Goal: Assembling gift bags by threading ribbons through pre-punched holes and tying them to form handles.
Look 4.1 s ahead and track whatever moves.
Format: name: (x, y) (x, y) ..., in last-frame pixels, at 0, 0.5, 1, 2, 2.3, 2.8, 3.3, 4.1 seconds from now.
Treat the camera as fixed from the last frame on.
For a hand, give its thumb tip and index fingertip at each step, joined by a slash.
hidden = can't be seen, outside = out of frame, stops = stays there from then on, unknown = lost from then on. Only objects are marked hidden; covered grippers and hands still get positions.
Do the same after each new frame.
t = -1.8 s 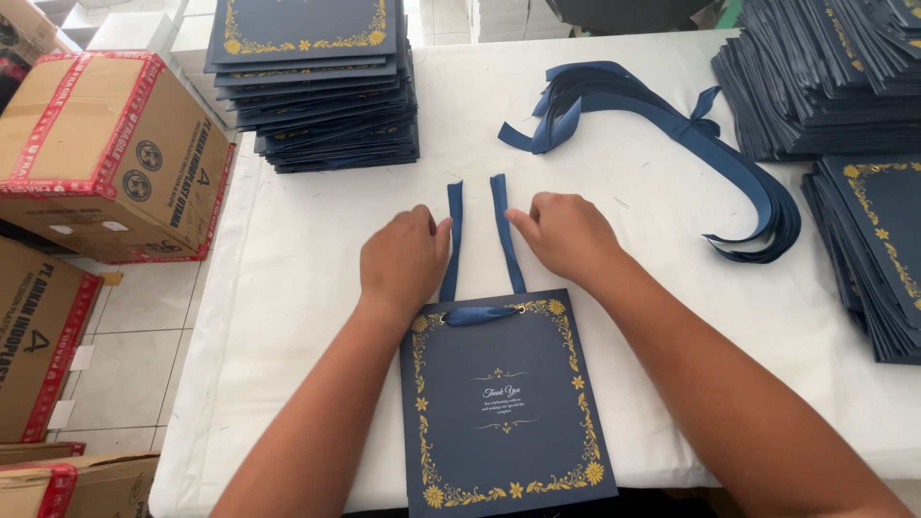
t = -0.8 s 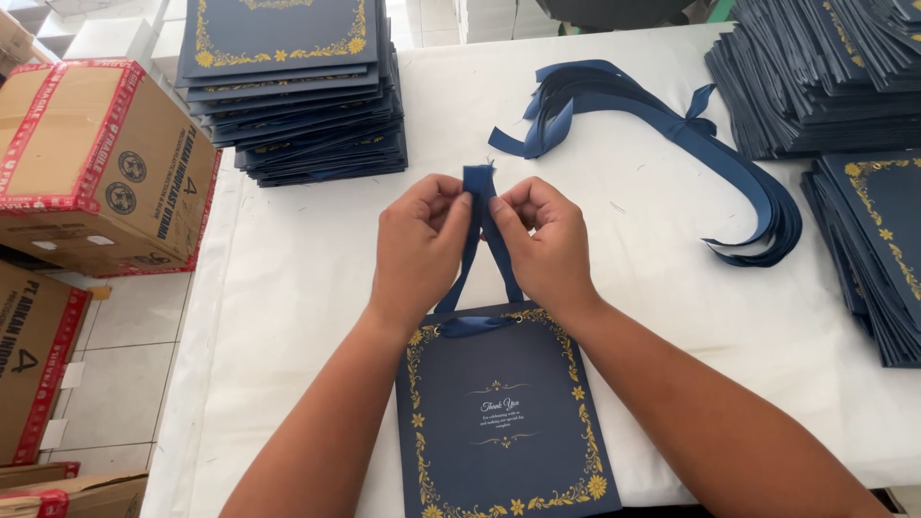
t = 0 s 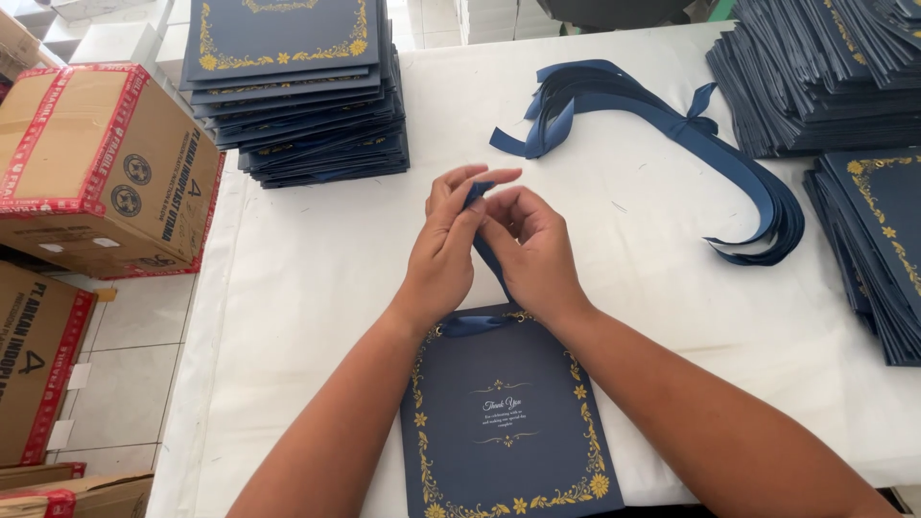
navy gift bag with gold floral border: (507, 413) (507, 413) (507, 413) (507, 413) (507, 413) (507, 413) (486, 371) (505, 291)
blue satin ribbon: (486, 255) (485, 251) (487, 259) (484, 262) (478, 245) (476, 245) (447, 219) (479, 228)
left hand: (477, 199)/(512, 171) (464, 212)/(482, 194) (488, 221)/(491, 212) (485, 221)/(481, 221) (471, 193)/(472, 204) (459, 181)/(458, 192) (396, 155)/(404, 173) (479, 227)/(468, 236)
right hand: (479, 207)/(479, 211) (477, 214)/(475, 220) (470, 228)/(472, 231) (469, 229)/(473, 223) (464, 237)/(489, 220) (457, 244)/(474, 238) (468, 239)/(460, 251) (479, 221)/(477, 225)

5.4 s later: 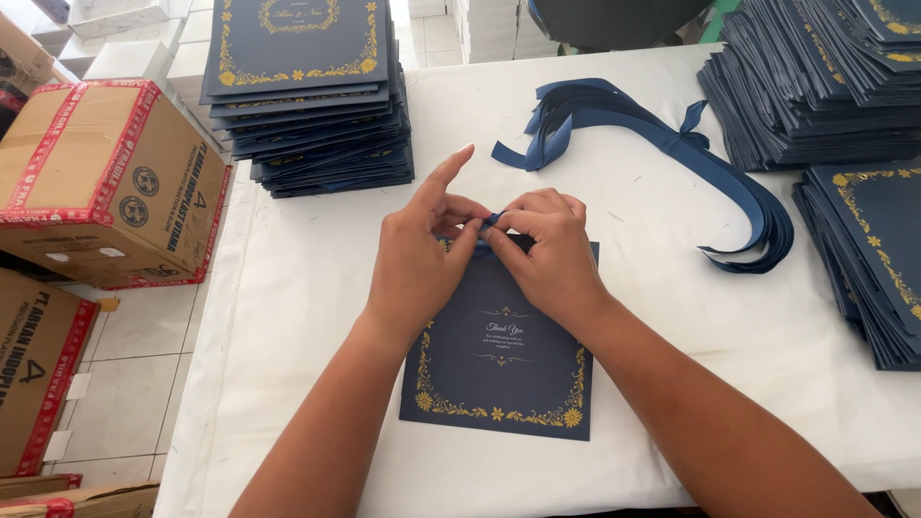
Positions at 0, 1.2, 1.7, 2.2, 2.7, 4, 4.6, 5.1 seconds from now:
navy gift bag with gold floral border: (501, 331) (492, 344) (485, 350) (493, 351) (491, 349) (498, 357) (489, 362) (492, 363)
blue satin ribbon: (488, 232) (484, 241) (475, 264) (487, 242) (482, 243) (493, 239) (491, 238) (493, 253)
left hand: (476, 228)/(469, 145) (469, 215)/(469, 188) (451, 219)/(447, 172) (486, 225)/(488, 214) (477, 219)/(481, 217) (465, 199)/(466, 206) (494, 227)/(507, 227) (498, 237)/(510, 239)
right hand: (485, 227)/(492, 241) (487, 223)/(493, 225) (471, 243)/(476, 249) (495, 223)/(501, 224) (489, 224)/(498, 218) (488, 214)/(487, 221) (480, 228)/(496, 208) (488, 220)/(497, 221)

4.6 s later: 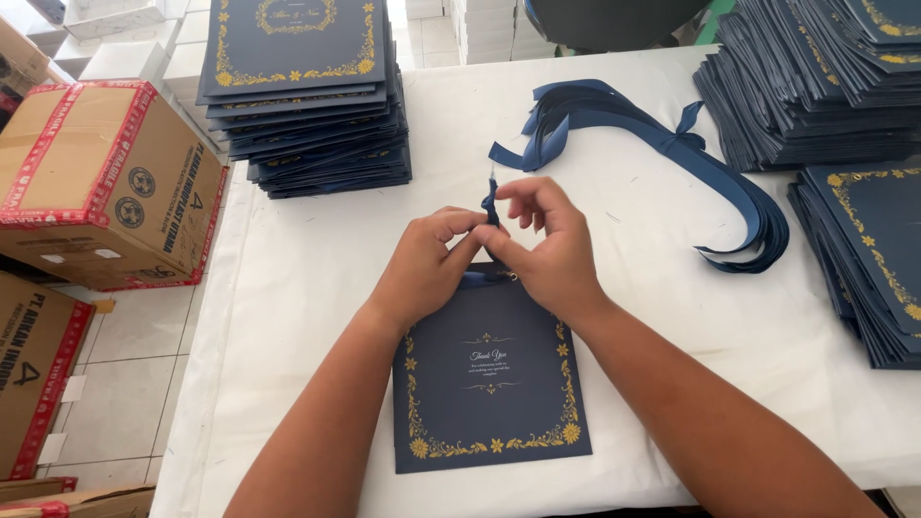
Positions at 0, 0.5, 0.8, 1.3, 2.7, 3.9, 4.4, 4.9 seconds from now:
navy gift bag with gold floral border: (489, 361) (492, 362) (492, 362) (486, 361) (498, 350) (583, 457) (617, 419) (533, 293)
blue satin ribbon: (491, 237) (493, 252) (495, 251) (489, 240) (504, 224) (605, 493) (604, 469) hidden
left hand: (494, 226)/(507, 226) (498, 236)/(510, 239) (497, 233)/(509, 238) (497, 229)/(491, 251) (502, 274)/(481, 219) outside/(557, 440) (559, 490)/(533, 426) (372, 308)/(446, 264)
right hand: (480, 227)/(496, 207) (489, 219)/(498, 220) (497, 222)/(505, 217) (505, 208)/(497, 216) (522, 198)/(524, 189) outside/(679, 513) outside/(763, 310) (657, 455)/(631, 372)

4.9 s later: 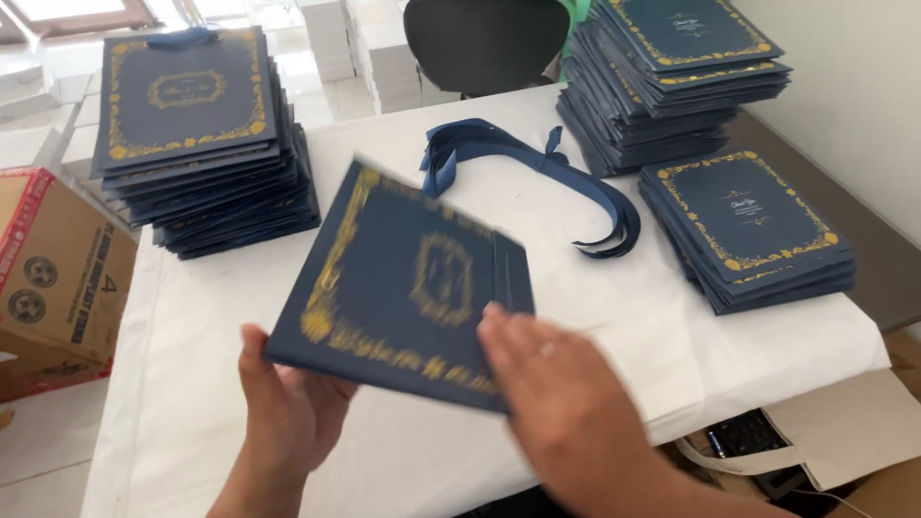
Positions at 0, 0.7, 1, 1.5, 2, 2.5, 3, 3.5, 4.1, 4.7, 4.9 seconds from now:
navy gift bag with gold floral border: (414, 288) (439, 363) (444, 353) stops
blue satin ribbon: hidden hidden hidden (663, 146) (484, 351) (437, 298) (461, 283) (432, 293) (503, 256) stops
left hand: (264, 318)/(337, 277) (475, 333)/(432, 263) (484, 363)/(482, 295) (485, 372)/(468, 272) (450, 340)/(449, 371) (367, 271)/(382, 264) (427, 292)/(448, 279) (399, 277)/(409, 271) (391, 268)/(398, 269) (384, 278)/(393, 275) (383, 276)/(388, 267)
right hand: (526, 396)/(488, 330) (558, 176)/(577, 168) (581, 163)/(587, 174) (577, 214)/(561, 216) (505, 359)/(483, 371) (458, 301)/(468, 299) (478, 321)/(484, 324) (406, 315)/(414, 233) (396, 266)/(396, 262) (397, 261)/(397, 273) (396, 280)/(397, 273)

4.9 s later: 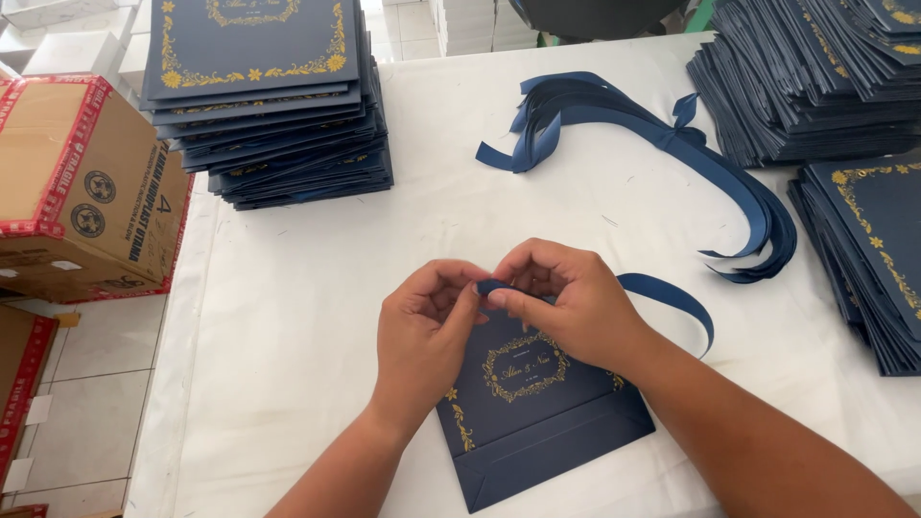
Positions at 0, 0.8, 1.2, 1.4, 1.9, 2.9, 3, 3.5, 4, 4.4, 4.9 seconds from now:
navy gift bag with gold floral border: (532, 386) (532, 386) (532, 386) (532, 386) (532, 386) (532, 386) (532, 386) (534, 381) (532, 402) (512, 403) (525, 406)
blue satin ribbon: (645, 286) (653, 286) (653, 287) (652, 286) (641, 284) (646, 287) (647, 285) (650, 288) (659, 299) (642, 292) (643, 292)
left hand: (479, 288)/(486, 277) (485, 277)/(486, 278) (473, 276)/(481, 264) (488, 289)/(490, 277) (476, 289)/(483, 283) (486, 290)/(488, 283) (483, 286)/(487, 285) (505, 302)/(486, 260) (490, 326)/(477, 306) (451, 303)/(473, 318) (490, 322)/(481, 316)
right hand: (495, 296)/(496, 285) (508, 279)/(506, 280) (507, 283)/(501, 288) (504, 284)/(498, 289) (497, 292)/(491, 291) (498, 283)/(496, 286) (499, 281)/(497, 283) (519, 260)/(518, 261) (525, 302)/(525, 309) (491, 300)/(497, 306) (492, 303)/(503, 307)

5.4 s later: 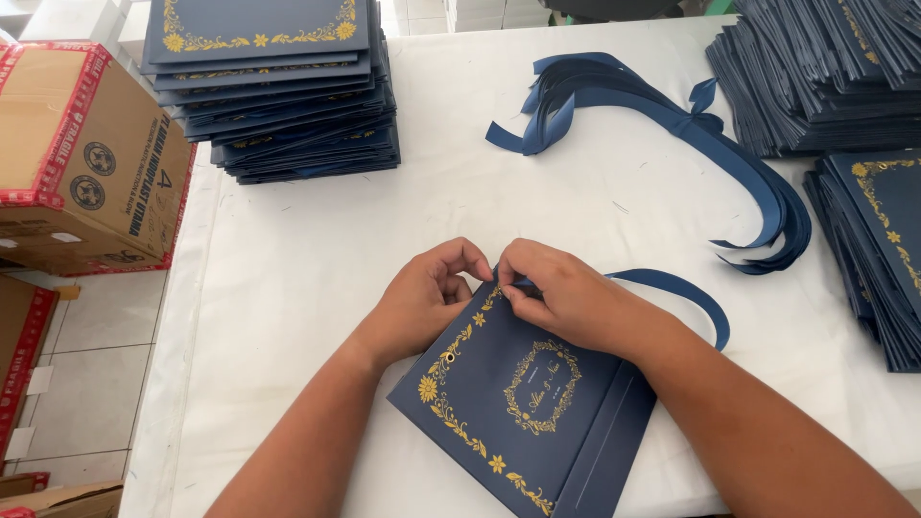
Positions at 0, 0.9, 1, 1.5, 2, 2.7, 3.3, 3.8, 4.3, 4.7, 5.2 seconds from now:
navy gift bag with gold floral border: (530, 391) (533, 389) (534, 389) (536, 390) (536, 390) (527, 388) (531, 387) (531, 387) (535, 394) (540, 393) (548, 397)
blue satin ribbon: (656, 279) (659, 279) (658, 279) (658, 279) (657, 278) (657, 278) (657, 278) (656, 278) (492, 276) (538, 291) (500, 264)
left hand: (497, 312)/(484, 287) (502, 295)/(496, 257) (501, 296)/(497, 257) (502, 298)/(499, 258) (500, 297)/(495, 256) (500, 295)/(496, 248) (501, 299)/(498, 249) (502, 295)/(498, 249) (411, 242)/(411, 209) (482, 297)/(483, 275) (516, 285)/(512, 287)
right hand: (505, 289)/(512, 294) (509, 293)/(524, 299) (506, 294)/(522, 301) (508, 290)/(516, 298) (505, 293)/(516, 300) (500, 292)/(505, 284) (511, 289)/(514, 287) (508, 288)/(515, 291) (525, 291)/(506, 268) (542, 317)/(531, 266) (523, 291)/(494, 288)

